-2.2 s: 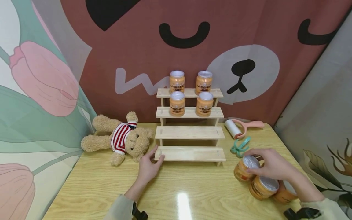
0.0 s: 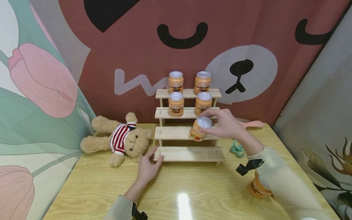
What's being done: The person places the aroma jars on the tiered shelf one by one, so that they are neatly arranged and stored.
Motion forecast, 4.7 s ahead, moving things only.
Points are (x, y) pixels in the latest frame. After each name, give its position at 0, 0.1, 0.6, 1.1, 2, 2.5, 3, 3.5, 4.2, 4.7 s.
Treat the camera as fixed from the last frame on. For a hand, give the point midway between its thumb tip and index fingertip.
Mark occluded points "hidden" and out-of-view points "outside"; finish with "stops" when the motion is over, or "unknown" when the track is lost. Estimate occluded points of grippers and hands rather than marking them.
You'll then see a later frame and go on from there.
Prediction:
orange aroma jar with silver top: (201, 128) (197, 128) (183, 125) (177, 123) (177, 126) (178, 123) (179, 125) (177, 125) stops
right hand: (201, 125) (197, 123) (183, 121) (175, 119) (176, 121) (179, 121) (180, 123) (176, 122) (177, 122) (180, 119)

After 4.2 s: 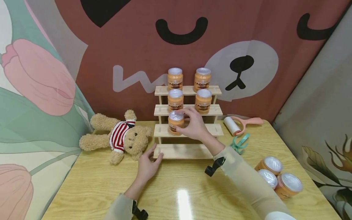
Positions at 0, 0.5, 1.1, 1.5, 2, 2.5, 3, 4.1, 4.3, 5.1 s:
orange aroma jar with silver top: (269, 166) (269, 166) (269, 166) (269, 166) (269, 166) (269, 166) (267, 162) (237, 126) (228, 125) (207, 123)
right hand: (176, 120) (179, 117) (222, 106) (249, 124) (266, 150) (270, 163) (270, 160) (241, 123) (231, 121) (210, 120)

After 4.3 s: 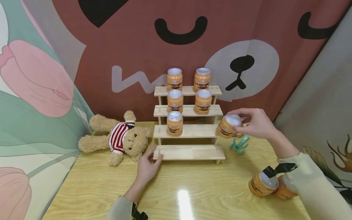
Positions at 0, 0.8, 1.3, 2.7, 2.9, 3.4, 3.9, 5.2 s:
orange aroma jar with silver top: (229, 126) (207, 124) stops
right hand: (232, 121) (210, 120) (207, 120) (210, 117) (218, 116) (242, 132) (253, 155) (257, 178)

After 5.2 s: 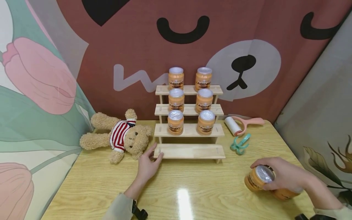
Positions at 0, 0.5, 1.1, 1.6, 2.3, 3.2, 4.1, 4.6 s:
orange aroma jar with silver top: (259, 178) (240, 160) (213, 144) (191, 144) (179, 145) stops
right hand: (257, 178) (240, 159) (213, 142) (191, 142) (179, 143) (179, 144) (179, 142) (183, 140)

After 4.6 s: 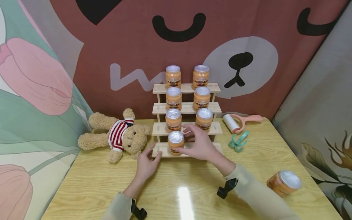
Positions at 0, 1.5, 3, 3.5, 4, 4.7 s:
orange aroma jar with silver top: (284, 183) (284, 183) (250, 153) (230, 144) (214, 142) (205, 142)
right hand: (181, 138) (279, 162) (252, 150) (233, 138) (217, 136) (207, 138)

